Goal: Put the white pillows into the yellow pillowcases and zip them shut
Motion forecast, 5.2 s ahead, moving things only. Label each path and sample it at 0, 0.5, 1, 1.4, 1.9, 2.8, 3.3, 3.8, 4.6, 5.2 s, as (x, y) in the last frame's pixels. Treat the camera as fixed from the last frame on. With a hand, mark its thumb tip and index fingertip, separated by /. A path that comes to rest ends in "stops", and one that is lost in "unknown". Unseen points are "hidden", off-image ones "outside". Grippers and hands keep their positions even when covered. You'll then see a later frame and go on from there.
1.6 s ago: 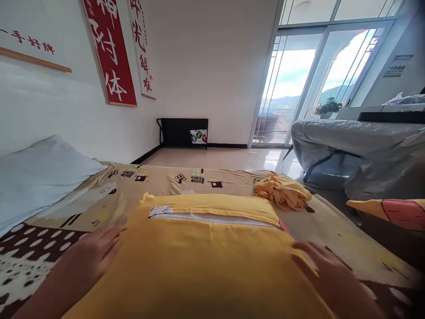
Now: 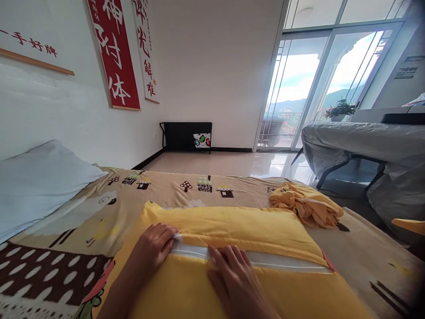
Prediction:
white pillow in yellow zippered pillowcase: (229, 264) (230, 263) (216, 270) (207, 273) (205, 272) (199, 278) (203, 274) (198, 278) (197, 279) (194, 285)
left hand: (172, 238)/(180, 234) (160, 241)/(175, 233) (169, 232)/(164, 242) (168, 234)/(164, 243) (160, 245)/(159, 248) (154, 241)/(151, 248) (155, 240)/(151, 247) (154, 239)/(149, 247) (151, 238)/(150, 245) (150, 238)/(145, 248)
right hand: (214, 269)/(208, 248) (213, 281)/(206, 279) (199, 294)/(191, 251) (209, 240)/(214, 244) (199, 230)/(203, 232) (208, 257)/(201, 258) (235, 241)/(236, 243) unknown

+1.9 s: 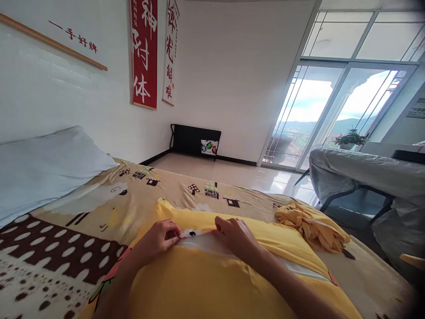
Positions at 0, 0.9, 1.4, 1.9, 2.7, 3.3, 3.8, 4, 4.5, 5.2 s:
white pillow in yellow zippered pillowcase: (222, 270) (220, 274) (220, 272) (218, 274) (215, 276) (214, 280) (213, 282) stops
left hand: (182, 238)/(179, 242) (176, 234)/(172, 240) (178, 233)/(173, 238) (177, 232)/(170, 239) (172, 231)/(170, 237) (173, 231)/(167, 238) (171, 238)/(163, 243) (170, 241)/(162, 243) (181, 237)/(179, 240) (183, 230)/(184, 236)
right hand: (216, 231)/(219, 233) (231, 256)/(221, 256) (251, 247)/(250, 250) unknown

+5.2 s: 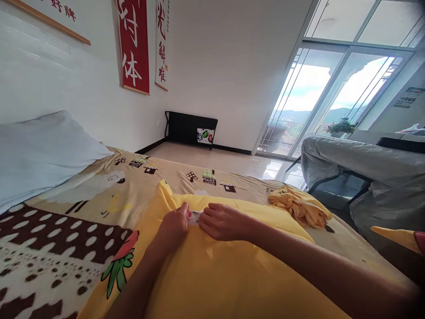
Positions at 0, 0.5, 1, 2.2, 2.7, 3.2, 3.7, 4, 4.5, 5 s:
white pillow in yellow zippered pillowcase: (216, 257) (218, 260) (219, 265) (246, 271) (253, 271) (254, 267) (256, 268) (257, 266) (274, 278) (262, 266)
left hand: (186, 213)/(187, 218) (188, 211)/(188, 218) (197, 216)/(190, 227) (228, 222)/(228, 228) (225, 225)/(225, 228) (237, 229)/(228, 239) (237, 232)/(230, 245) (226, 226)/(224, 227) (308, 240)/(301, 241) (290, 241)/(288, 250)
right hand: (202, 223)/(209, 226) (201, 224)/(205, 232) (210, 227)/(211, 229) (236, 229)/(235, 236) (257, 247)/(258, 255) (275, 251)/(278, 261) (295, 256)/(294, 264) (305, 257)/(299, 259) (329, 268)/(317, 271) (320, 263)/(318, 272)

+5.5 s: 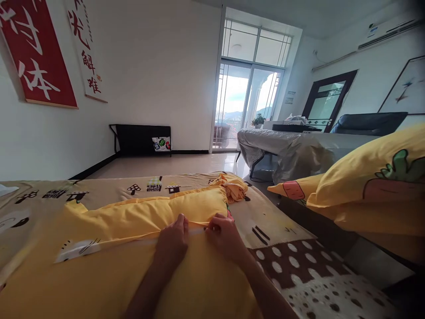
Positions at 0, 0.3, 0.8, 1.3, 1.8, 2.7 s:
white pillow in yellow zippered pillowcase: (147, 255) (147, 255) (155, 252) (155, 259) stops
left hand: (185, 221)/(185, 229) (186, 224)/(186, 235) (195, 240)/(204, 234) (202, 226)/(203, 236) (202, 225)/(201, 236) (216, 234)/(207, 248)
right hand: (214, 230)/(213, 236) (212, 236)/(212, 249) (214, 245)/(212, 259) (215, 243)/(214, 254) (223, 236)/(226, 245) (224, 241)/(228, 252)

